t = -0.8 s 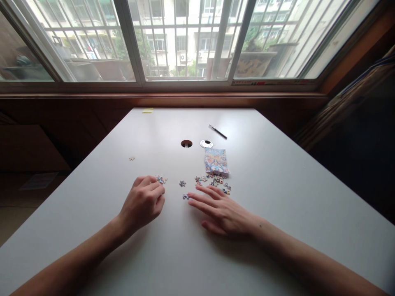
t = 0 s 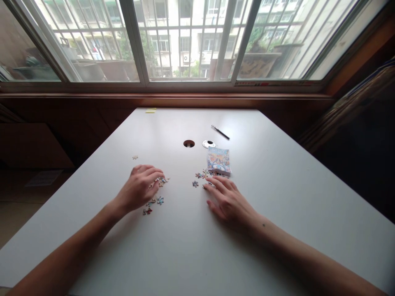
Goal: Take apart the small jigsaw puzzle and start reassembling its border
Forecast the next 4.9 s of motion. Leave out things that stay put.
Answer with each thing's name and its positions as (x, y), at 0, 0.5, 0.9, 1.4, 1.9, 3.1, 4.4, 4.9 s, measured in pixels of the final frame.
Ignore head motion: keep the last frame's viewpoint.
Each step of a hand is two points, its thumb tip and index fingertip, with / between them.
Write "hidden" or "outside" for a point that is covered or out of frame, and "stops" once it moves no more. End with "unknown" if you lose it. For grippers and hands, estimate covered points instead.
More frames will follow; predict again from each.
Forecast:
left hand: (159, 183)/(167, 179) (165, 185)/(170, 176) (160, 180)/(164, 178) (161, 177)/(164, 175) (193, 219)/(200, 224) (177, 205)/(182, 211) (180, 194)/(182, 198) (179, 199)/(184, 196)
right hand: (210, 202)/(202, 189) (208, 207)/(201, 198) (208, 206)/(201, 199) (209, 207)/(203, 202) (200, 219)/(201, 218) (211, 203)/(203, 203) stops

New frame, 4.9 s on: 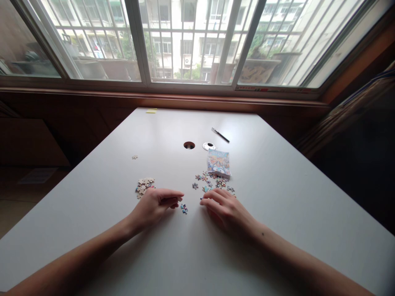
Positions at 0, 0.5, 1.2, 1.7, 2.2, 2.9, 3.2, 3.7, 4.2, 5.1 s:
blue puzzle piece with tan back: (135, 157) (135, 157) (135, 157) (135, 157) (135, 157) (133, 161) (150, 170) (179, 215) hidden hidden
left hand: (178, 201)/(184, 198) (172, 199)/(178, 203) (174, 198)/(178, 199) (176, 214)/(179, 212) (158, 180)/(167, 175) (133, 163)/(135, 163) (151, 169)/(150, 167) (168, 185)/(172, 187) (150, 187)/(157, 176) (148, 179)/(147, 178)
right hand: (210, 206)/(203, 207) (209, 206)/(203, 207) (210, 207)/(202, 207) (211, 207)/(203, 207) (202, 236)/(186, 210) (205, 213)/(201, 203) (205, 211)/(201, 204) (201, 234)/(184, 217) (209, 204)/(200, 195) (208, 207)/(201, 200)

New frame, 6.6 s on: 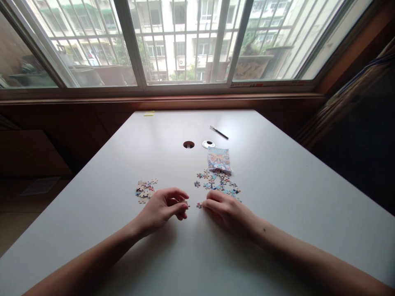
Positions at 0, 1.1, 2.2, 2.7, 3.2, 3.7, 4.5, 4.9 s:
light blue puzzle piece: (163, 202) (163, 202) (163, 202) (163, 202) (163, 202) (178, 199) (189, 185) (189, 185)
dark blue patterned puzzle piece: hidden hidden hidden hidden (171, 196) (177, 191) (179, 182) (179, 182)
left hand: (191, 205)/(189, 202) (186, 210)/(194, 211) (184, 209)/(195, 202) (156, 181)/(156, 181) (171, 189)/(167, 193) (157, 202)/(172, 206) (155, 202)/(156, 197) (156, 197)/(156, 196)
right hand: (208, 207)/(206, 212) (208, 212)/(210, 215) (205, 218)/(199, 215) (208, 216)/(201, 214) stops

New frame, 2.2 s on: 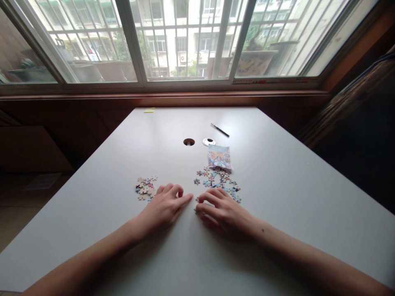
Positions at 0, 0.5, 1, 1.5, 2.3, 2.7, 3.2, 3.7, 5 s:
light blue puzzle piece: (162, 199) (162, 199) (162, 199) (177, 196) (188, 183) stops
dark blue patterned puzzle piece: hidden hidden (170, 193) (176, 189) (179, 180) stops
pale blue patterned puzzle piece: hidden hidden hidden hidden hidden hidden (160, 184) (178, 194) (186, 191)
left hand: (183, 206)/(194, 200) (156, 178)/(156, 178) (170, 187)/(166, 190) (156, 199)/(172, 204) (154, 199)/(155, 195) (155, 194)/(156, 193) (160, 185)/(158, 187) (169, 199)/(179, 200) (149, 182)/(155, 178)

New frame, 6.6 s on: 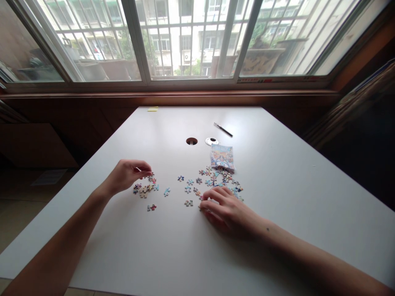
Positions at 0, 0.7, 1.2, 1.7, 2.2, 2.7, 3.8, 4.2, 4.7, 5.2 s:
navy and white puzzle piece: (151, 173) (169, 178) stops
left hand: (153, 174)/(150, 173) (168, 180)/(170, 183) (163, 173)/(165, 176) (151, 177)/(151, 178) (146, 174)/(135, 179) (147, 189)/(149, 189) (147, 196)/(148, 199) (148, 196)/(151, 200) (149, 189)/(151, 192) (157, 194)/(156, 198)

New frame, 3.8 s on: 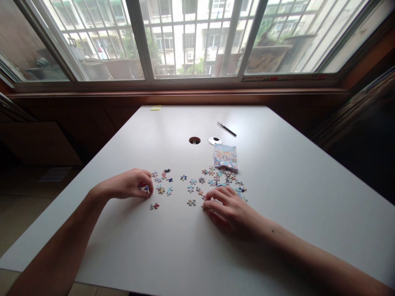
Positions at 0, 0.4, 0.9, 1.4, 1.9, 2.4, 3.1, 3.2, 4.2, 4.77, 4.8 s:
red and green puzzle piece: (155, 206) (155, 206) (155, 206) (155, 206) (155, 206) (155, 206) (179, 204) (180, 203) (179, 207) stops
left hand: (150, 195)/(150, 197) (151, 194)/(154, 199) (151, 188)/(153, 190) (160, 193)/(159, 197) (140, 188)/(138, 186) (139, 179)/(136, 180) (180, 211)/(186, 175) (184, 210)/(190, 175) (172, 181)/(177, 168) (167, 173)/(172, 170) (166, 172)/(171, 170)
right hand: (211, 212)/(205, 209) (212, 212)/(205, 209) (212, 211)/(205, 209) (211, 211)/(205, 209) (212, 211)/(204, 209) (212, 211)/(204, 209) (212, 211)/(205, 206) (216, 202)/(210, 198) (214, 177)/(212, 171) (195, 163)/(193, 163) (195, 162)/(193, 163)

